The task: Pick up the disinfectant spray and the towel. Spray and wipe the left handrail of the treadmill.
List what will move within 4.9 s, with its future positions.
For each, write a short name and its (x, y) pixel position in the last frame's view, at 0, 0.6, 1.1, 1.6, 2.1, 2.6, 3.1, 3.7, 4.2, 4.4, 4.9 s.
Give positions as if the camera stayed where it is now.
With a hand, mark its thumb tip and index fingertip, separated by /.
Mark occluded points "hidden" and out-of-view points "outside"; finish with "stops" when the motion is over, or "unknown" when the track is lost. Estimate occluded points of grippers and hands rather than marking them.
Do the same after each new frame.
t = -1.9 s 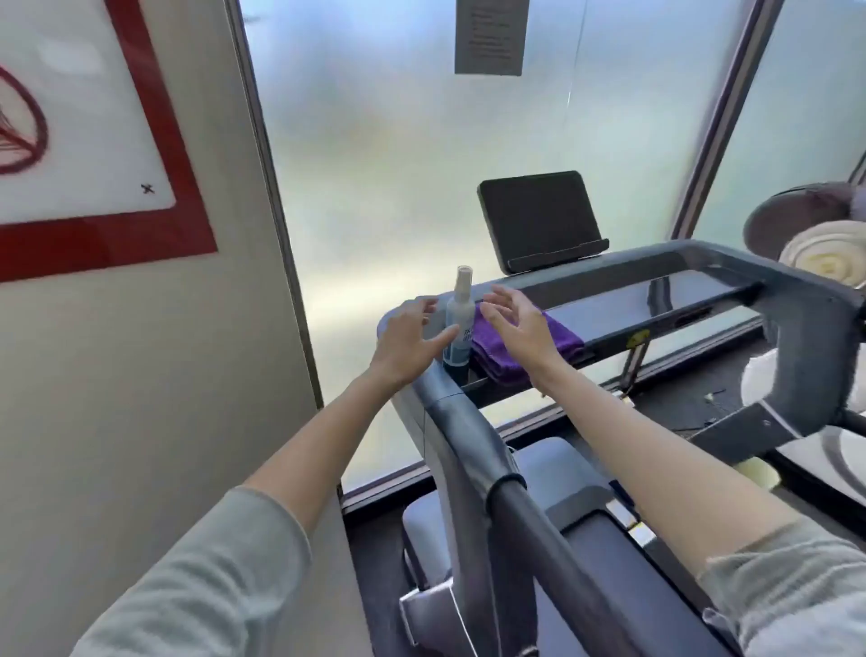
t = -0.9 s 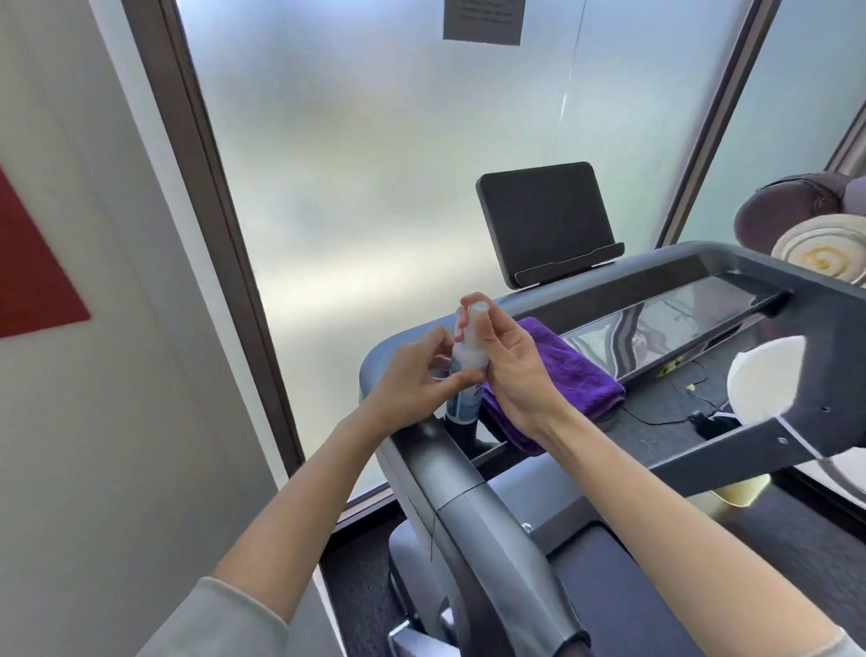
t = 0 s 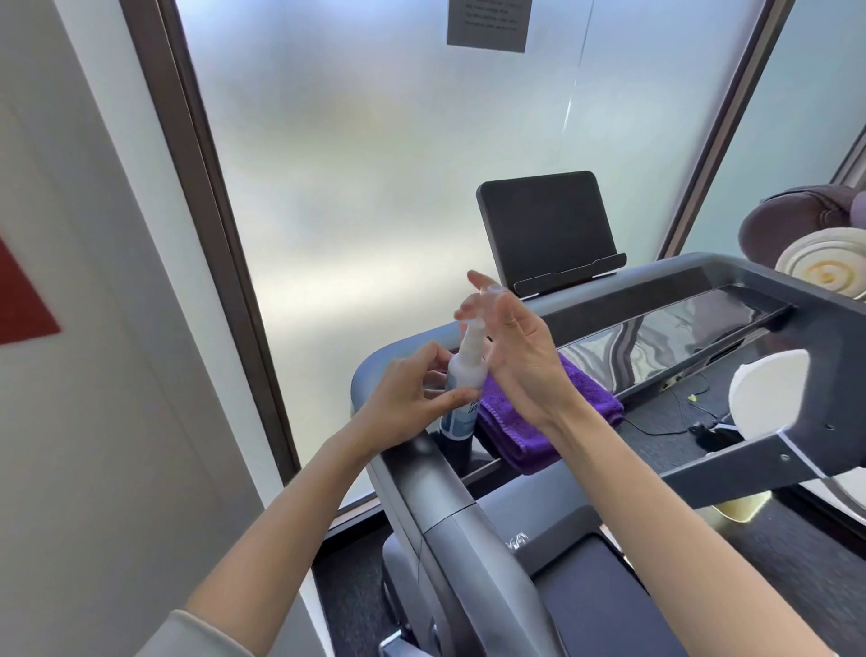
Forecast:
white and blue spray bottle: (464, 385) (412, 358) (430, 379) (489, 408) (491, 391) (488, 386) (479, 373) (558, 356) (589, 387) (588, 378) (587, 357)
purple towel: (544, 413) (544, 413) (544, 413) (544, 413) (544, 413) (544, 413) (544, 413) (544, 413) (532, 401) (535, 385) (482, 294)
small clear bottle cap: (492, 297) (436, 421) hidden hidden hidden hidden hidden (439, 410) stops
left hand: (473, 394)/(456, 372) (425, 356)/(408, 340) (450, 376)/(424, 361) (517, 405)/(490, 371) (526, 394)/(495, 371) (516, 373)/(485, 361) (506, 374)/(475, 348) (481, 338)/(461, 325) (511, 386)/(479, 371) (521, 356)/(504, 347) (484, 237)/(471, 236)
right hand: (500, 292)/(464, 283) (446, 408)/(441, 407) (442, 303)/(436, 284) (508, 314)/(505, 304) (526, 297)/(513, 289) (515, 291)/(507, 282) (514, 292)/(508, 268) (581, 290)/(578, 255) (576, 339)/(581, 295) (563, 331)/(590, 283) (553, 340)/(600, 267)

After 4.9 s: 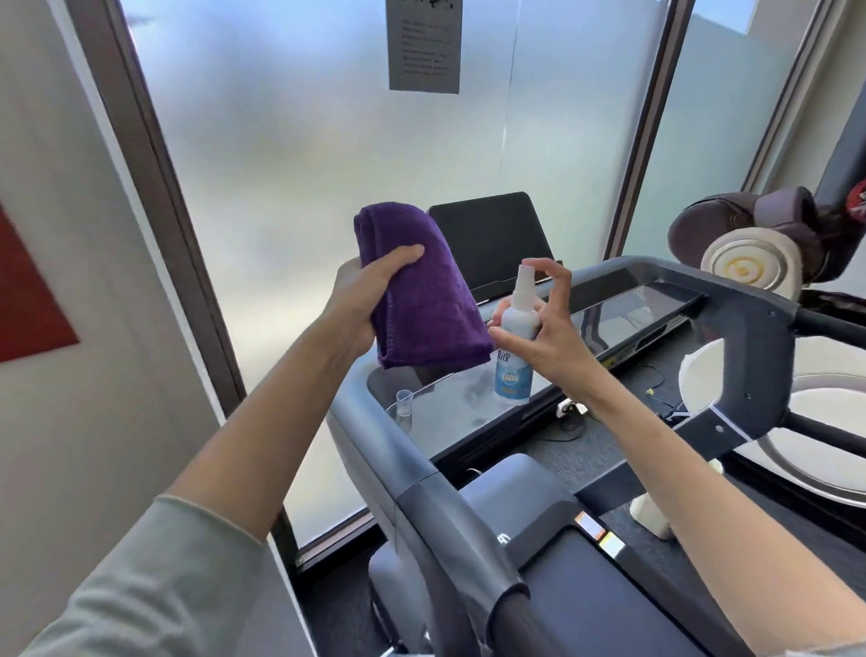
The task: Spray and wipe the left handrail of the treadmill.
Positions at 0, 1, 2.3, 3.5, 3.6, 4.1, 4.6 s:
white and blue spray bottle: (517, 341) (662, 505) outside outside outside outside outside
left hand: (425, 250)/(415, 251) (377, 589)/(367, 560) outside outside outside unknown
right hand: (491, 332)/(520, 268) (617, 504)/(613, 398) outside/(685, 626) outside outside outside unknown

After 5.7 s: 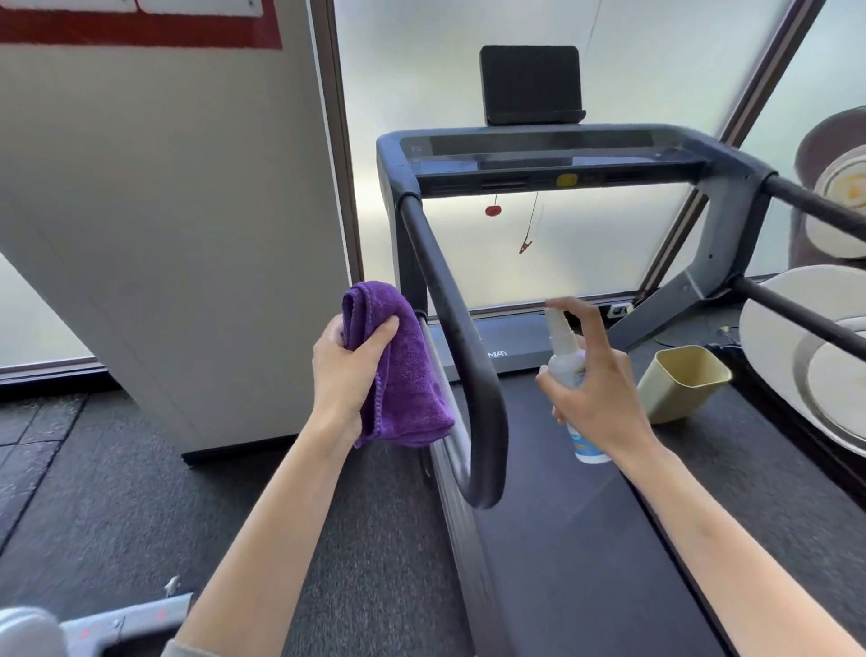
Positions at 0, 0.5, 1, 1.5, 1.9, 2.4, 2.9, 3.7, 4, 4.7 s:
white and blue spray bottle: (574, 389) (576, 364) (544, 323) (497, 261) (499, 269) (527, 312) (542, 314) (487, 251) (495, 258) (512, 284)
purple towel: (395, 368) (463, 329) (447, 281) (421, 226) (421, 221) (453, 287) (459, 310) (423, 228) (426, 237) (449, 292)
left hand: (397, 317)/(387, 314) (478, 303)/(467, 298) (463, 276)/(433, 250) (438, 221)/(411, 201) (443, 230)/(417, 203) (481, 303)/(459, 270) (483, 286)/(454, 275) (440, 213)/(415, 202) (442, 226)/(416, 211) (471, 276)/(435, 258)
right hand: (546, 365)/(548, 306) (545, 348)/(551, 291) (514, 312)/(525, 259) (477, 258)/(480, 204) (483, 265)/(484, 215) (500, 302)/(510, 249) (512, 305)/(526, 250) (472, 246)/(475, 198) (480, 252)/(487, 203) (491, 277)/(497, 225)

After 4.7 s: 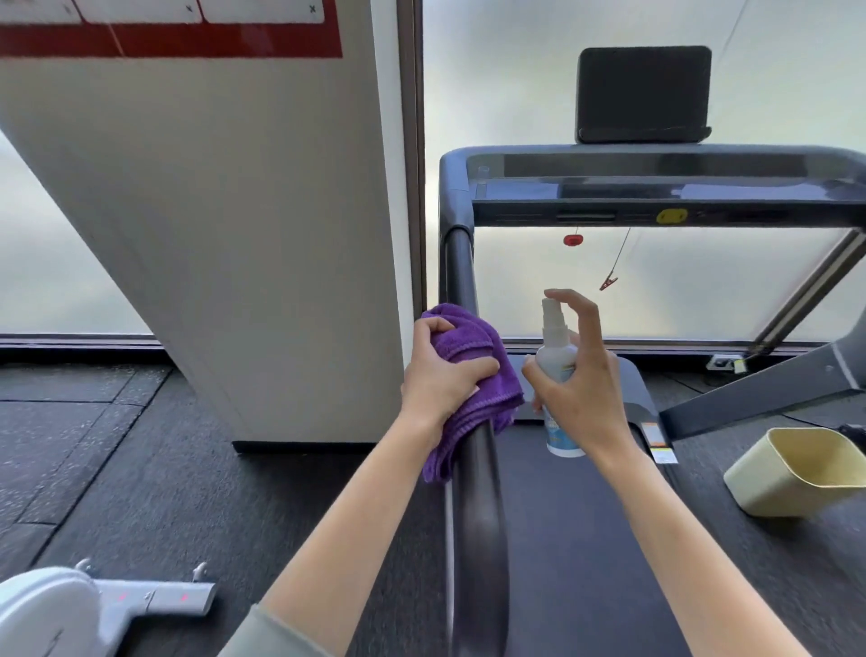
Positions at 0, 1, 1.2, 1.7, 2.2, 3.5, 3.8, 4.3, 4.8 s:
white and blue spray bottle: (559, 378) (549, 354) (554, 378) (615, 508) (611, 576) outside outside outside outside
purple towel: (470, 377) (466, 287) (465, 328) (478, 520) (475, 468) (457, 635) (463, 634) (467, 554) outside
left hand: (502, 360)/(460, 327) (481, 273)/(447, 255) (489, 317)/(453, 290) (525, 504)/(472, 447) (512, 449)/(463, 406) (523, 623)/(450, 572) outside/(436, 593) (534, 506)/(438, 471) outside/(441, 596)
right hand: (533, 360)/(547, 298) (531, 340)/(541, 282) (534, 362)/(546, 299) (575, 469)/(602, 409) (568, 524)/(592, 461) outside outside outside/(657, 647) outside

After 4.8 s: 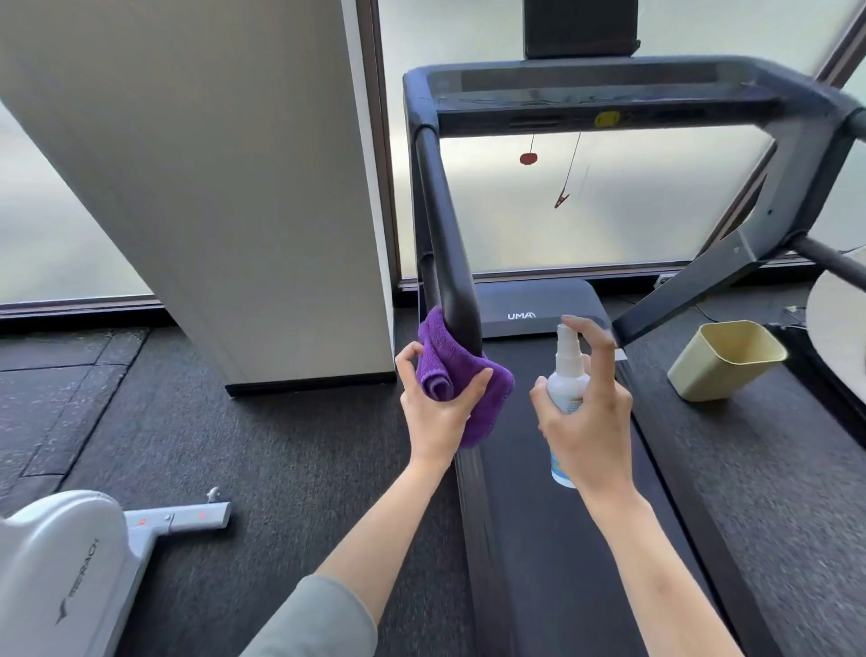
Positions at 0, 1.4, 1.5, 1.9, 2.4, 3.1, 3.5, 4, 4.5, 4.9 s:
white and blue spray bottle: (568, 406) (411, 308) (397, 305) (391, 264) (391, 276) (388, 298) (383, 309) (387, 332) (381, 378) (382, 370)
purple towel: (460, 379) (354, 314) (344, 305) (345, 252) (363, 224) (351, 226) (357, 243) (364, 258) (371, 284) (366, 283)
left hand: (491, 368)/(436, 345) (362, 279)/(357, 275) (350, 269)/(350, 268) (356, 220)/(355, 223) (377, 202)/(378, 206) (363, 207)/(376, 213) (371, 222)/(385, 228) (377, 238)/(392, 243) (387, 268)/(400, 267) (382, 267)/(396, 262)
right hand: (541, 382)/(562, 325) (406, 286)/(419, 227) (390, 280)/(412, 230) (394, 252)/(411, 208) (399, 264)/(420, 236) (397, 290)/(421, 269) (397, 305)/(420, 277) (402, 327)/(424, 300) (398, 370)/(428, 351) (397, 362)/(428, 342)

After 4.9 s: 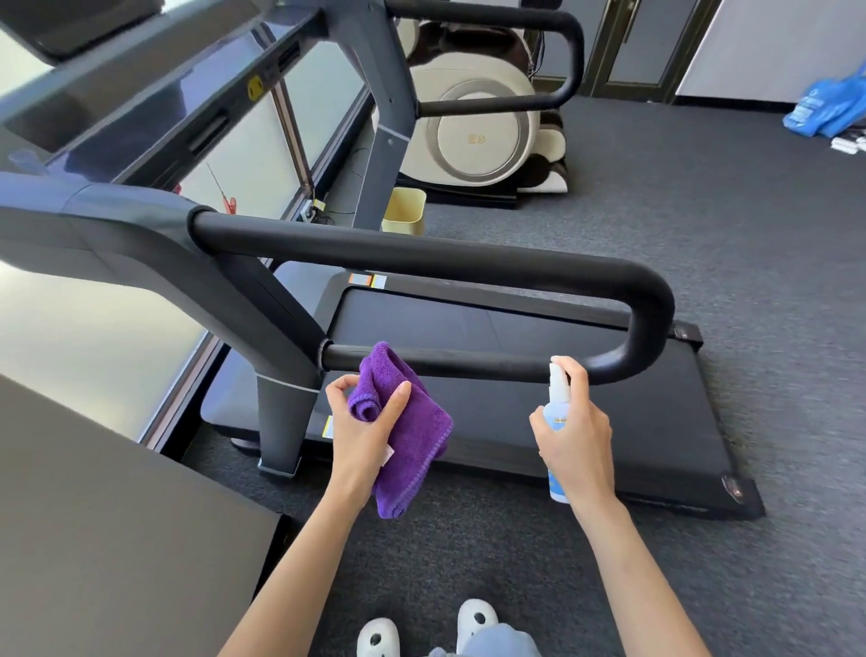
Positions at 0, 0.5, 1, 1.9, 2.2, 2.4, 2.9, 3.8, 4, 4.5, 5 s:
white and blue spray bottle: (559, 429) (543, 414) (536, 418) (514, 405) (531, 413) (533, 398) (559, 409) (605, 424) (612, 423) (661, 437) (666, 444)
purple towel: (401, 427) (360, 342) (371, 355) (351, 364) (382, 368) (431, 371) (364, 367) (418, 371) (446, 370) (544, 371) (500, 374)
left hand: (409, 387)/(372, 377) (389, 330)/(364, 303) (410, 347)/(397, 333) (378, 348)/(372, 333) (422, 340)/(417, 333) (476, 352)/(467, 332) (399, 338)/(400, 333) (455, 342)/(443, 337) (493, 345)/(483, 333) (594, 403)/(585, 330) (555, 368)/(537, 329)
right hand: (542, 412)/(553, 361) (522, 395)/(533, 343) (513, 404)/(520, 353) (493, 390)/(500, 341) (509, 397)/(519, 347) (511, 385)/(520, 334) (536, 393)/(547, 343) (582, 406)/(598, 357) (589, 407)/(607, 359) (632, 415)/(660, 365) (636, 421)/(662, 372)

